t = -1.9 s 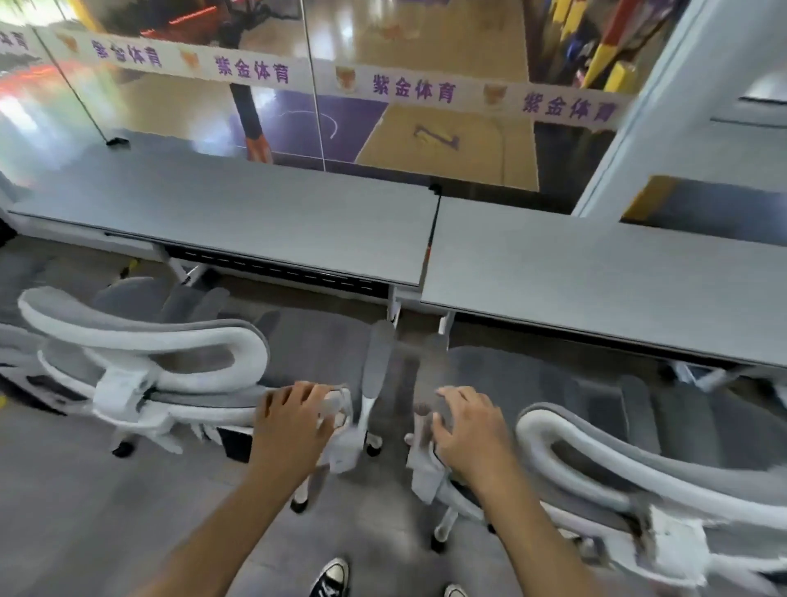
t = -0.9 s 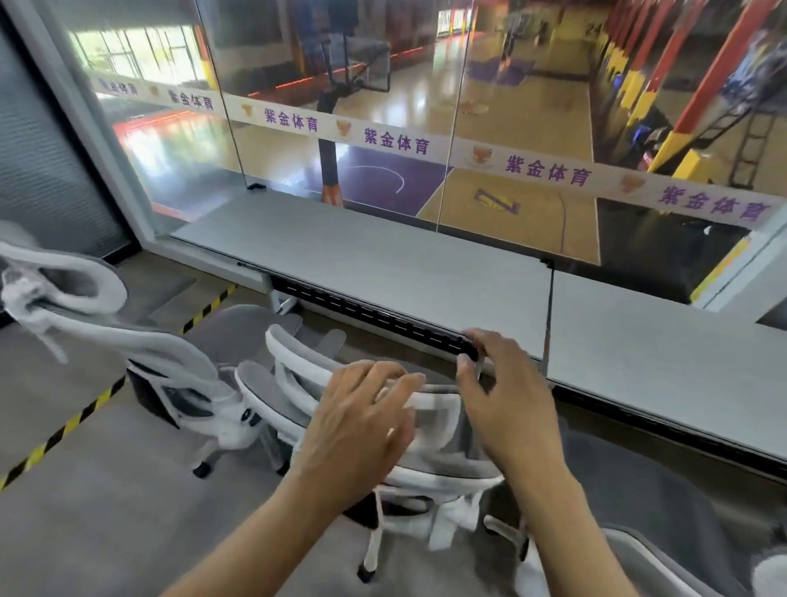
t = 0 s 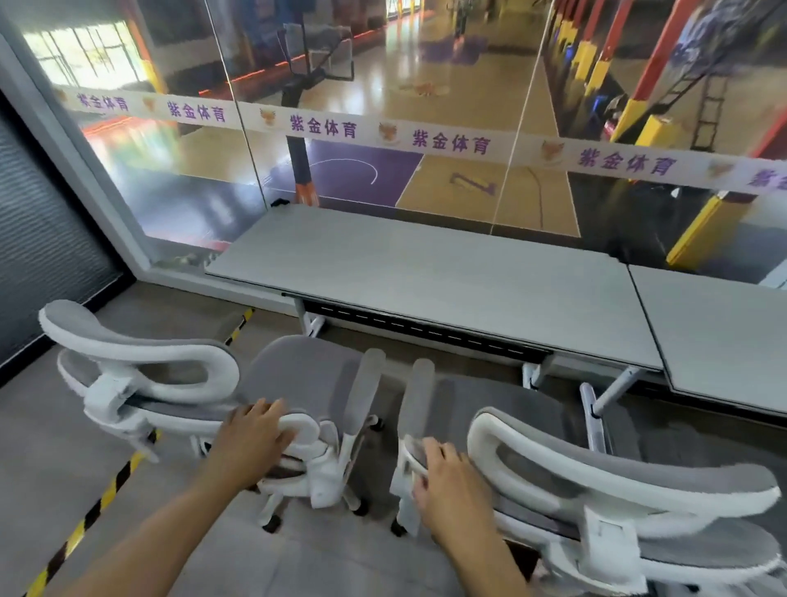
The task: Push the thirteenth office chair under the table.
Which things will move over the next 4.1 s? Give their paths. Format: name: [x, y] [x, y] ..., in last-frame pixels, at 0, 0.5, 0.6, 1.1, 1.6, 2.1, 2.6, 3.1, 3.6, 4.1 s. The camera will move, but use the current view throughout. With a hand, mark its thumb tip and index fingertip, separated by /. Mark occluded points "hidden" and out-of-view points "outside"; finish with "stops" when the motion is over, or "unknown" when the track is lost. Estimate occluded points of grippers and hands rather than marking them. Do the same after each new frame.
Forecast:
white and grey mesh office chair: [228, 412] [199, 397] [195, 399] [193, 396] [188, 396] stops
white and grey mesh office chair: [559, 492] [521, 493] [509, 499] [471, 478] [470, 465] [467, 466] [467, 471] [462, 472] [456, 474] [452, 471]
left hand: [289, 422]/[285, 410] [273, 415]/[243, 425] [268, 416]/[240, 421] [268, 416]/[242, 418] [273, 405]/[257, 411] [272, 396]/[260, 402] [271, 402]/[263, 405] [273, 407]/[263, 405] [271, 411]/[265, 401] [267, 404]/[271, 392]
right hand: [416, 466]/[419, 427] [405, 471]/[418, 442] [395, 482]/[409, 455] [370, 479]/[381, 456] [372, 449]/[388, 431] [372, 452]/[386, 429] [375, 460]/[389, 436] [375, 453]/[390, 433] [374, 455]/[390, 435] [371, 448]/[388, 432]

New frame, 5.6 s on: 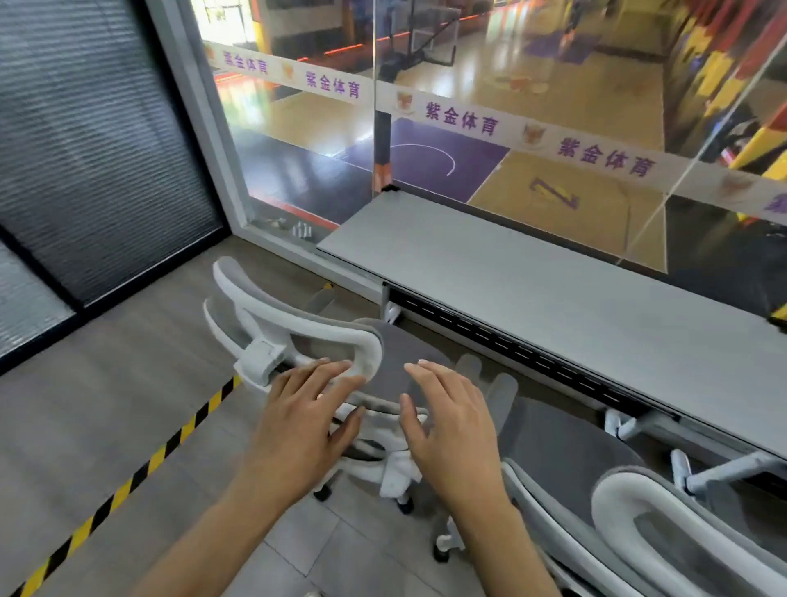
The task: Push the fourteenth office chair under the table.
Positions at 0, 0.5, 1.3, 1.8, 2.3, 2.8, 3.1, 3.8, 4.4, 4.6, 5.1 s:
left hand: [351, 408]/[352, 381] [27, 387]/[33, 369] outside outside unknown
right hand: [398, 398]/[402, 366] [86, 357]/[77, 326] outside outside unknown

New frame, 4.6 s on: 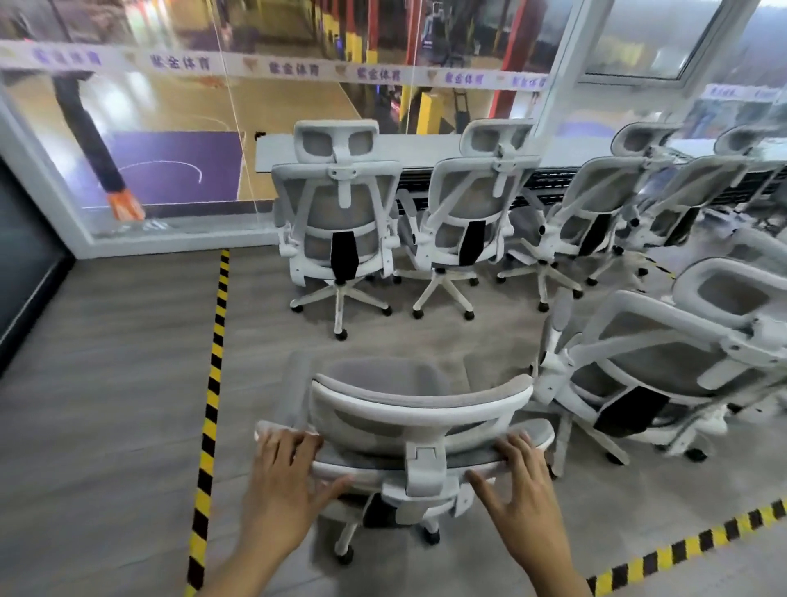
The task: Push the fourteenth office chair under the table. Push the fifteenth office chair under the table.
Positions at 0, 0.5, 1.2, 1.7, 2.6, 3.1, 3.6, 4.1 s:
white and grey mesh office chair: [400, 443] [401, 414] [392, 392] [382, 389] [405, 406] stops
white and grey mesh office chair: [658, 369] [658, 369] [658, 369] [658, 369] [658, 369] [648, 368] [638, 376] [604, 373]
left hand: [346, 474]/[321, 448] [372, 430]/[343, 416] [385, 388]/[359, 379] [381, 398]/[359, 375] [736, 369]/[728, 360] [726, 324]/[720, 313] [736, 327]/[700, 321] [741, 344]/[699, 347]
right hand: [469, 474]/[493, 443] [478, 408]/[490, 385] [491, 361]/[490, 349] [495, 364]/[489, 347] outside outside outside outside/[776, 324]

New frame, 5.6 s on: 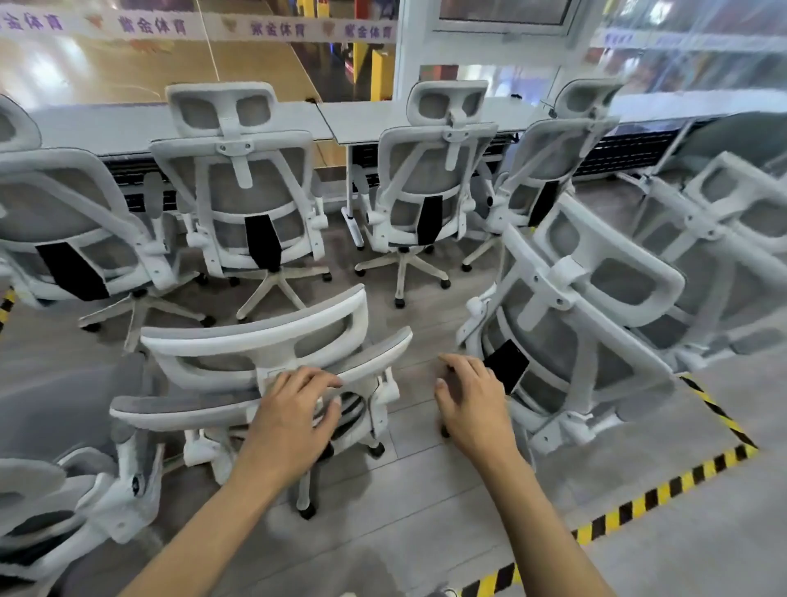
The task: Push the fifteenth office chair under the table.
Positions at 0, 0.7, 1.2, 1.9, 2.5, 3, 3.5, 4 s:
white and grey mesh office chair: [559, 332] [559, 332] [557, 328] [584, 353] [590, 357] [564, 314] [555, 298] [401, 339]
left hand: [343, 396]/[347, 385] [552, 308]/[553, 300] [530, 260]/[536, 247] [600, 331]/[572, 311] [631, 359]/[601, 345] [598, 299]/[566, 294] [582, 282]/[564, 275] [690, 259]/[682, 255]
right hand: [446, 379]/[446, 355] [628, 334]/[631, 315] [604, 327]/[610, 319] [689, 362]/[688, 353] [713, 342]/[701, 327] [664, 281]/[651, 273] [646, 265]/[637, 251] [740, 262]/[738, 247]

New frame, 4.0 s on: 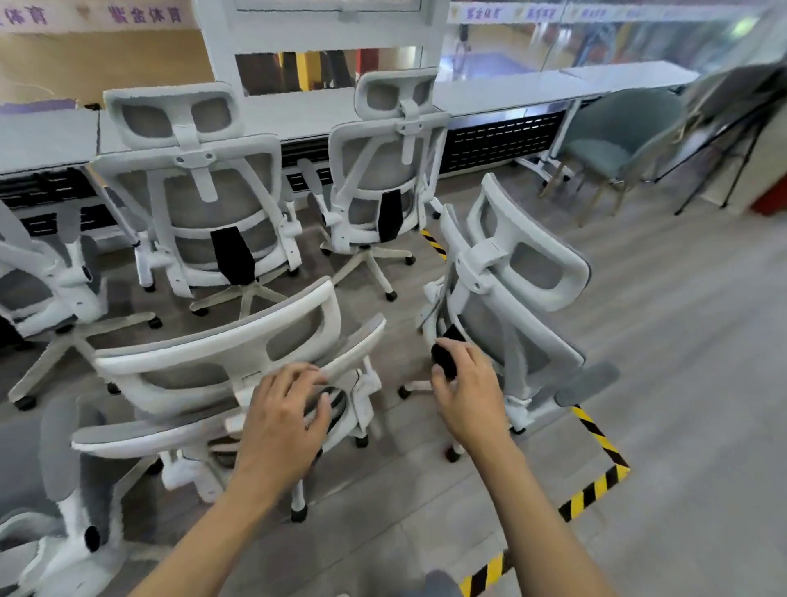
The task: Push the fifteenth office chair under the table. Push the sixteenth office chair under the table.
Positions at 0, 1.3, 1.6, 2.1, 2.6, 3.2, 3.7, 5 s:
white and grey mesh office chair: [240, 400] [240, 400] [240, 400] [240, 400] [240, 400] [240, 400] [285, 399] [297, 407]
white and grey mesh office chair: [504, 314] [500, 307] [514, 329] [567, 387] [544, 344] [540, 298] [531, 291] [541, 300]
left hand: [330, 394]/[332, 381] [478, 248]/[478, 252] [511, 300]/[508, 295] [595, 408]/[570, 389] [568, 345]/[548, 331] [514, 299]/[498, 284] [391, 343]/[370, 349] [412, 358]/[392, 360]
right hand: [442, 368]/[443, 342] [528, 319]/[528, 303] [595, 348]/[586, 334] [698, 385]/[686, 363] [646, 322]/[639, 305] [635, 257]/[636, 248] [493, 305]/[493, 293] [507, 322]/[505, 308]

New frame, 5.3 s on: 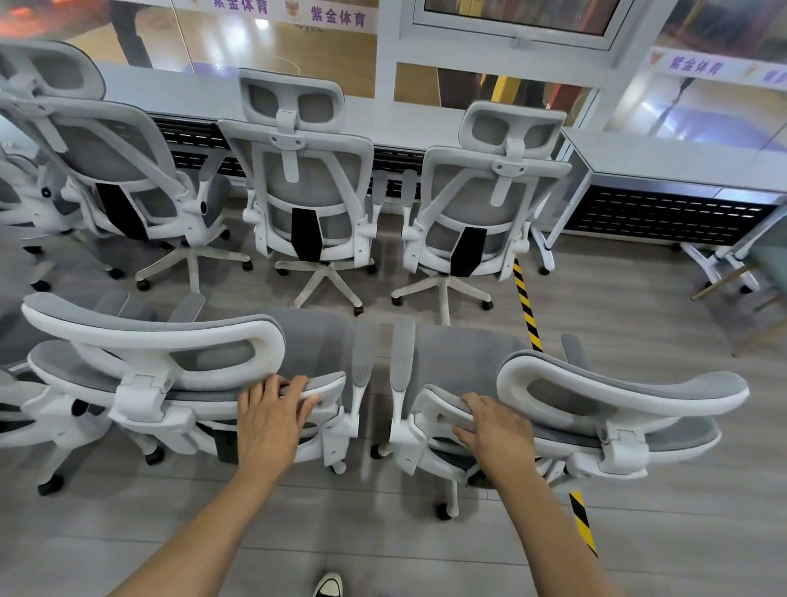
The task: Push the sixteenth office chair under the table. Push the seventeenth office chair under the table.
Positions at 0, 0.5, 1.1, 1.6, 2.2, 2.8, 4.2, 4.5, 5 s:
white and grey mesh office chair: [211, 388] [206, 388] [234, 393] stops
white and grey mesh office chair: [547, 418] [551, 416] [542, 401] [542, 401] [542, 401] hidden hidden hidden hidden
left hand: [311, 397]/[299, 388] [308, 397]/[294, 388] [305, 426]/[310, 394] [189, 464]/[197, 436] outside outside outside outside outside
right hand: [453, 421]/[464, 402] [457, 419]/[468, 398] [474, 428]/[470, 399] [311, 430]/[309, 394] outside outside outside outside outside

